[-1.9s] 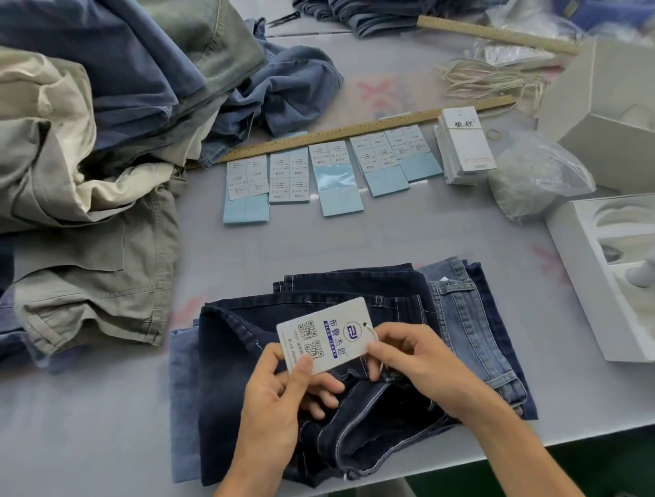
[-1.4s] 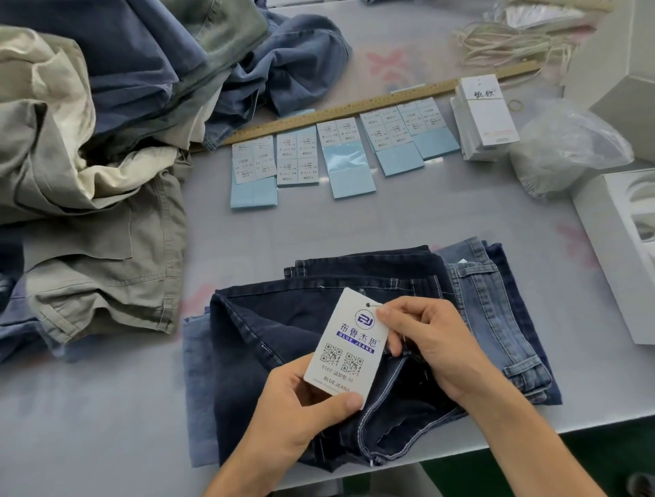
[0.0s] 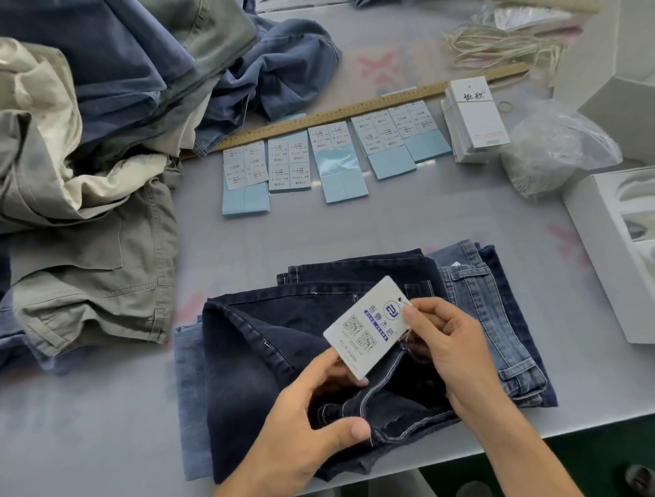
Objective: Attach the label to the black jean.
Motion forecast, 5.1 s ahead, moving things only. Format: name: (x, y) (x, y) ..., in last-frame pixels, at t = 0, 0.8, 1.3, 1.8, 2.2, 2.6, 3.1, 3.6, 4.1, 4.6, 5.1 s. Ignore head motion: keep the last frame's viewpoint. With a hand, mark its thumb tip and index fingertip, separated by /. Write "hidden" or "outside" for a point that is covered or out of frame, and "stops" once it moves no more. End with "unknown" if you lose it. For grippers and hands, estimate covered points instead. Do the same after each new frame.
dark navy jeans: (322, 374) (315, 376) (332, 344) (333, 306) (303, 281) stops
white tag with QR codes: (369, 327) (354, 317) hidden hidden hidden hidden hidden hidden hidden hidden hidden
white calligraphy hang tag pair: (479, 113) (479, 113) (479, 113) (479, 113) (477, 103) (483, 116) (485, 122) (489, 123) (462, 195) (392, 249) (328, 298)
left hand: (377, 426)/(355, 341) (377, 359)/(373, 326) (378, 292)/(371, 270) (318, 231)/(316, 218) (364, 230)/(370, 226) (465, 127)/(470, 132) (462, 141)/(466, 144) (471, 148)/(470, 146) (462, 179)/(463, 176) unknown
right hand: (404, 308)/(398, 309) (429, 353)/(405, 336) (428, 342)/(432, 323) (374, 279)/(369, 271) (461, 142)/(482, 93) (476, 149)/(476, 118) (493, 169)/(481, 139) (503, 157)/(496, 149) (466, 232)/(451, 219) unknown

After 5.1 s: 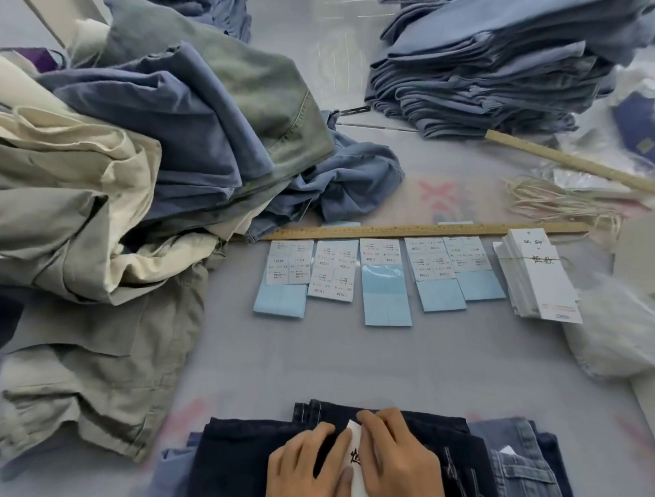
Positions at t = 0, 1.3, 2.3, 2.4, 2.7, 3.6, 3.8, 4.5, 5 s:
blue sticker backing sheet: (385, 282) (391, 300) (426, 348) (432, 352) (414, 300) (409, 285) (397, 270) (391, 273) (391, 278)
small white size sticker: (370, 252) (370, 252) (380, 366) (386, 372) (403, 336) (418, 320) (406, 302) (402, 314) (404, 312)
left hand: (300, 473)/(334, 461) (376, 324)/(376, 308) (369, 319)/(380, 327) (373, 323)/(380, 329) (372, 307)/(378, 307) (383, 326)/(360, 292) (392, 291)/(392, 248) (399, 307)/(399, 276) (400, 307)/(397, 276)
right hand: (363, 433)/(357, 433) (398, 308)/(408, 302) (433, 325)/(416, 302) (436, 322)/(419, 293) (463, 311)/(456, 313) (454, 295)/(437, 277) (422, 283)/(408, 272) (408, 307)/(411, 298) (418, 299)/(415, 295)

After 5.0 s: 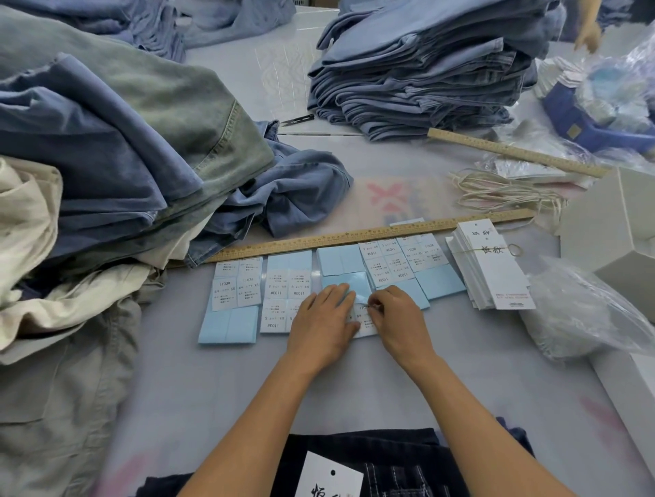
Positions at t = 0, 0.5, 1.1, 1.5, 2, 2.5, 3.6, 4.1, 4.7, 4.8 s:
white calligraphy hang tag pair: (330, 482) (330, 482) (330, 482) (330, 482) (330, 482) (330, 482) outside (322, 470) (371, 428) (403, 413)
small white size sticker: (363, 321) (369, 315) (386, 325) (343, 396) outside outside outside outside (398, 463) (440, 443)
left hand: (357, 317)/(351, 284) (360, 322)/(352, 285) (357, 327)/(350, 285) (356, 355)/(362, 356) outside outside outside outside/(291, 488) (390, 425)/(390, 418) (430, 403)/(433, 400)
right hand: (374, 306)/(372, 301) (376, 303)/(373, 301) (408, 325)/(405, 323) (366, 391)/(364, 392) outside outside outside outside (514, 394)/(505, 377) (606, 340)/(598, 316)

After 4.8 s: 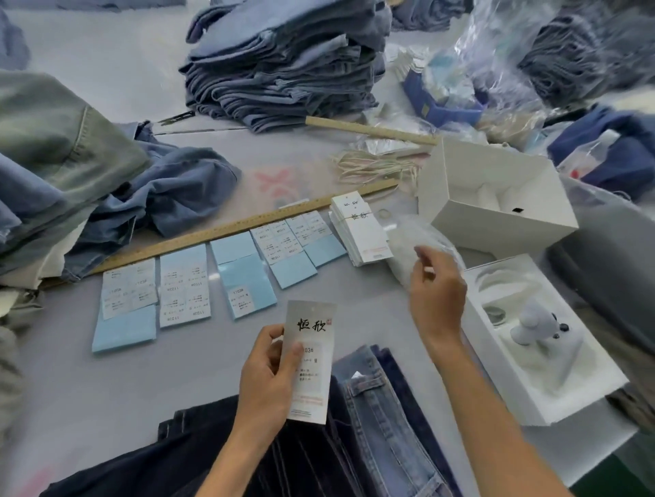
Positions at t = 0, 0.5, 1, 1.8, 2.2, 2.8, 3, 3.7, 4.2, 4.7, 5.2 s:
white calligraphy hang tag pair: (307, 362) (386, 274) (393, 276) (386, 284) (384, 276) (279, 414) (260, 433) (250, 434) (242, 456) (248, 482) outside
small white size sticker: (308, 365) (394, 273) (403, 273) (394, 281) (392, 273) (282, 419) (255, 447) (230, 475) hidden hidden hidden
white string tag fastener: hidden hidden hidden (447, 231) (460, 207) (320, 385) (285, 428) (233, 427) (254, 459) (248, 478) (224, 472)
left hand: (299, 339)/(298, 335) (385, 255)/(383, 240) (391, 258)/(396, 250) (384, 267)/(387, 257) (381, 258)/(381, 249) (272, 388)/(269, 383) (238, 419)/(239, 411) (211, 425)/(223, 411) (173, 449)/(209, 424) (201, 463)/(207, 443) (190, 472)/(207, 461)
right hand: (419, 265)/(415, 249) (426, 253)/(422, 260) (442, 251)/(429, 244) (450, 225)/(450, 226) (477, 182)/(478, 182) (310, 342)/(306, 343) (270, 399)/(267, 396) (231, 417)/(230, 419) (219, 433)/(216, 436) (210, 461)/(203, 464) (207, 468)/(200, 469)

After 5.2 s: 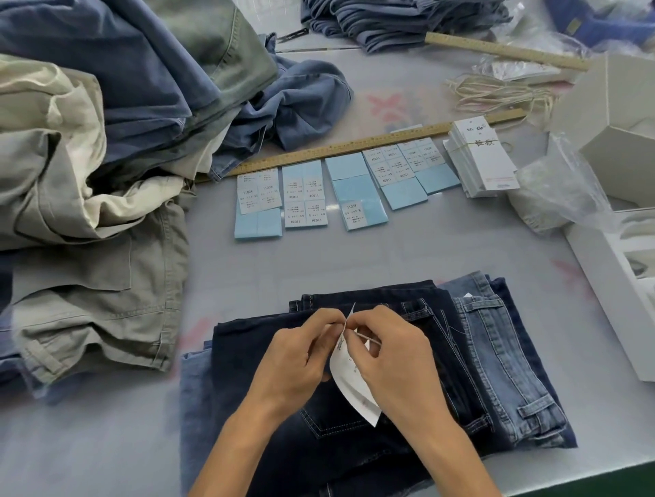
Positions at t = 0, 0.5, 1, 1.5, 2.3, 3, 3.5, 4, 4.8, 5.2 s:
white calligraphy hang tag pair: (354, 374) (342, 361) (338, 359) (340, 386) (381, 385) (378, 387) (376, 387) (377, 383) (378, 389) (380, 388)
small white size sticker: hidden (350, 363) (345, 359) (351, 389) (390, 388) stops
white string tag fastener: (363, 336) (296, 318) (290, 312) (344, 354) (401, 328) (409, 356) (405, 356) (399, 330) (407, 334) (417, 332)
left hand: (338, 327)/(348, 325) (278, 310)/(288, 314) (275, 306)/(284, 307) (370, 285)/(368, 289) (396, 309)/(401, 315) (410, 324)/(405, 318) (403, 313)/(416, 310) (395, 294)/(400, 298) (400, 302)/(403, 302) (411, 306)/(417, 304)
right hand: (347, 331)/(342, 330) (349, 342)/(345, 342) (356, 350)/(353, 346) (365, 380)/(352, 365) (405, 321)/(403, 312) (418, 334)/(414, 341) (414, 325)/(413, 318) (417, 352)/(420, 340) (429, 354)/(421, 345) (433, 328)/(431, 316)

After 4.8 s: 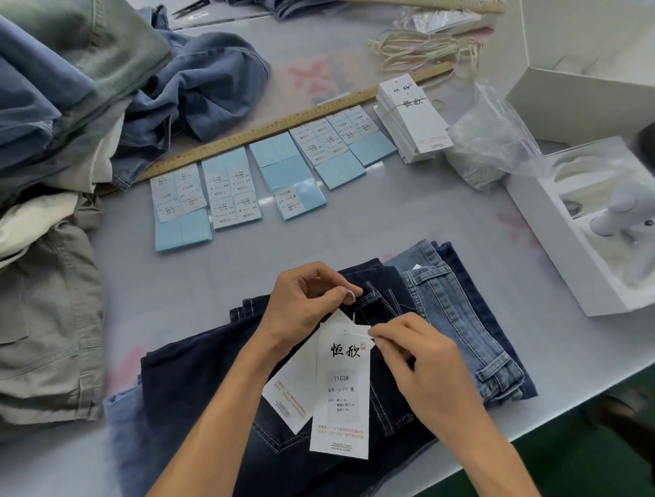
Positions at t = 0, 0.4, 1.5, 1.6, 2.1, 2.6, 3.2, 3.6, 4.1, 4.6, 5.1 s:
left hand: (342, 290)/(345, 290) (354, 292)/(359, 290) (351, 301)/(343, 291) (347, 299)/(341, 289) (350, 301)/(336, 289) (349, 304)/(330, 290) (351, 303)/(331, 288) (351, 307)/(331, 290) (348, 305)/(330, 290) (351, 307)/(330, 283) (359, 310)/(342, 296)
right hand: (378, 339)/(370, 332) (378, 312)/(372, 300) (367, 307)/(364, 300) (367, 307)/(363, 300) (364, 308)/(364, 296) (362, 313)/(361, 307) (361, 315)/(358, 309) (360, 315)/(357, 308) (360, 312)/(358, 307) (362, 311)/(359, 304) (364, 311)/(363, 305)

